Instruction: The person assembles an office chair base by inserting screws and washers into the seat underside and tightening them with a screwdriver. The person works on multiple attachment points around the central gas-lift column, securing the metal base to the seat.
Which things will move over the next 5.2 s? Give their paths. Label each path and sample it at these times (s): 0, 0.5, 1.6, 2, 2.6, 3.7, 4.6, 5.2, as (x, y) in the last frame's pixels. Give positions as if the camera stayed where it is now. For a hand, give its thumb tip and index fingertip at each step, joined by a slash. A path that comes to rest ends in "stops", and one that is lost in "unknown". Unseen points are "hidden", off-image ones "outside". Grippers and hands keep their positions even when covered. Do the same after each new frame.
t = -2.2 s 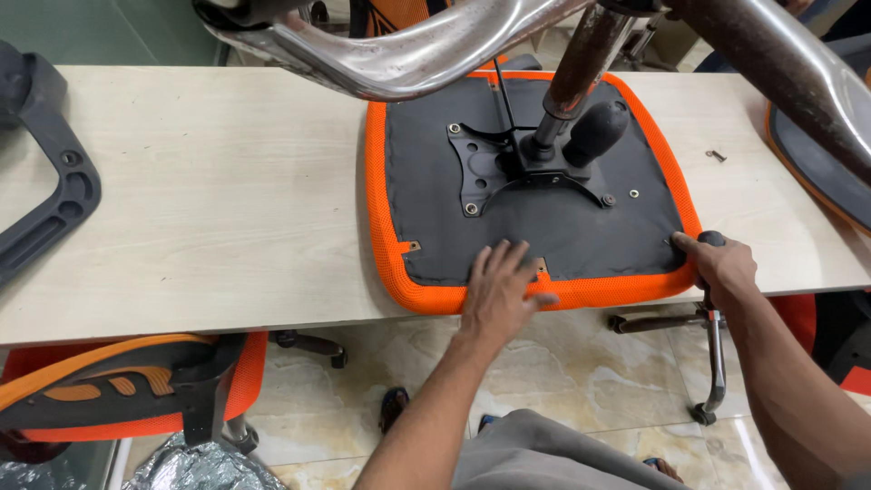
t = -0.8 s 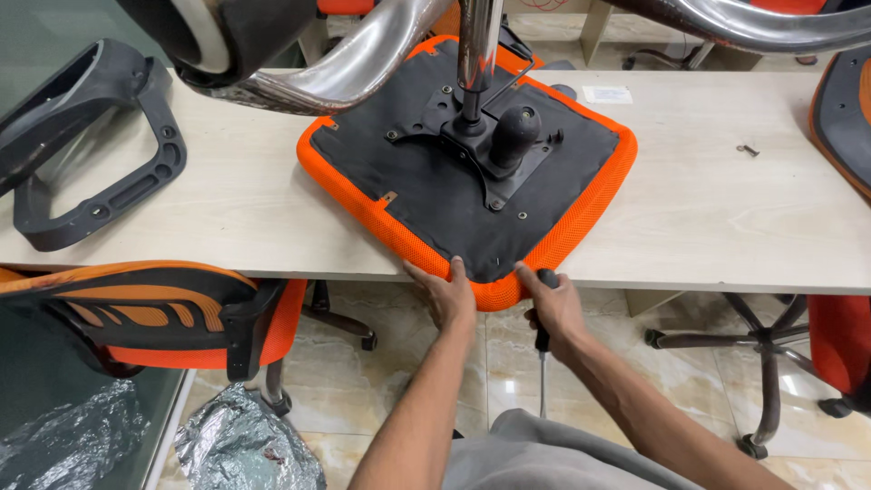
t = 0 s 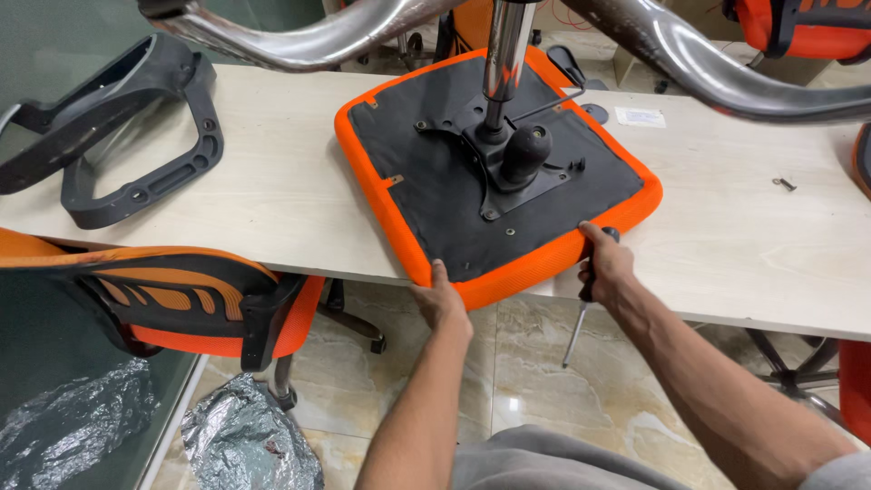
orange office chair seat with chrome wheeled base: (495, 161) (481, 157) (443, 157) (448, 146) (474, 152) stops
black-handled screwdriver: (588, 291) (587, 289) (593, 318) (573, 212) (670, 198) (762, 162) (762, 162) (734, 185)
small dark screw with washer: (580, 165) (580, 165) (580, 165) (580, 165) (634, 41) (660, 19) (702, 28) (784, 43)
left hand: (437, 260)/(421, 280) (421, 249)/(390, 299) (387, 219)/(346, 214) (518, 212)/(501, 183) (551, 195)/(542, 189) (550, 189)/(538, 183) (577, 193)/(568, 189) (625, 194)/(622, 192)
right hand: (583, 224)/(585, 241) (603, 219)/(603, 244) (559, 253)/(576, 264) (546, 217)/(561, 195) (607, 199)/(621, 176) (549, 183)/(539, 183) (747, 226)/(787, 214) (703, 226)/(710, 228)

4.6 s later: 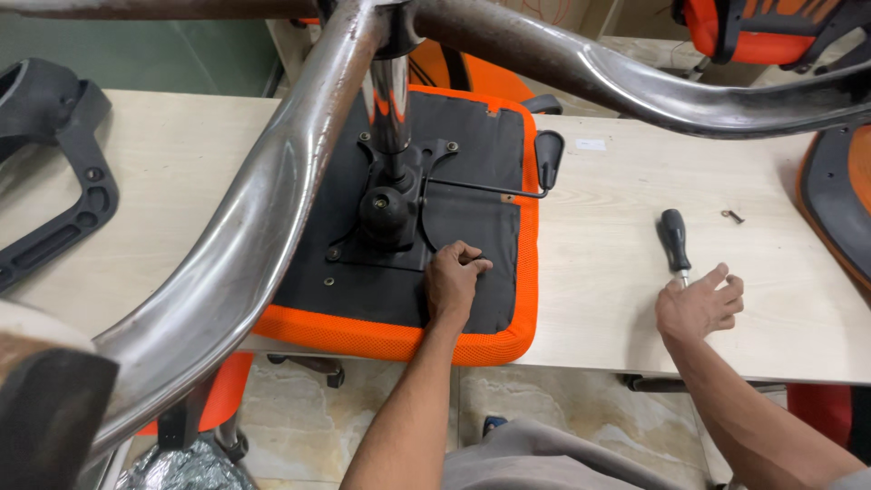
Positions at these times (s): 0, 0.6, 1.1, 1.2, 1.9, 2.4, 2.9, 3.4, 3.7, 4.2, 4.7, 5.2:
black-handled screwdriver: (680, 267) (646, 263) (528, 251) stops
small dark screw with washer: (475, 259) (535, 260) (428, 259) (412, 258) (399, 275) (401, 273) (397, 268) hidden hidden hidden hidden hidden
left hand: (489, 262)/(479, 255) (539, 263)/(537, 259) (450, 250)/(440, 245) (433, 249)/(424, 242) (404, 261)/(409, 261) (383, 257)/(388, 262) stops
right hand: (673, 281)/(712, 269) (629, 281)/(637, 281) (529, 277)/(531, 277) (524, 264)/(536, 251) (425, 266)/(427, 253) (426, 274)/(419, 257) (425, 268)/(416, 257) (411, 270)/(425, 257) (410, 267)/(420, 252) (430, 278)/(417, 265) (399, 270)/(423, 256) (415, 271)/(422, 258)

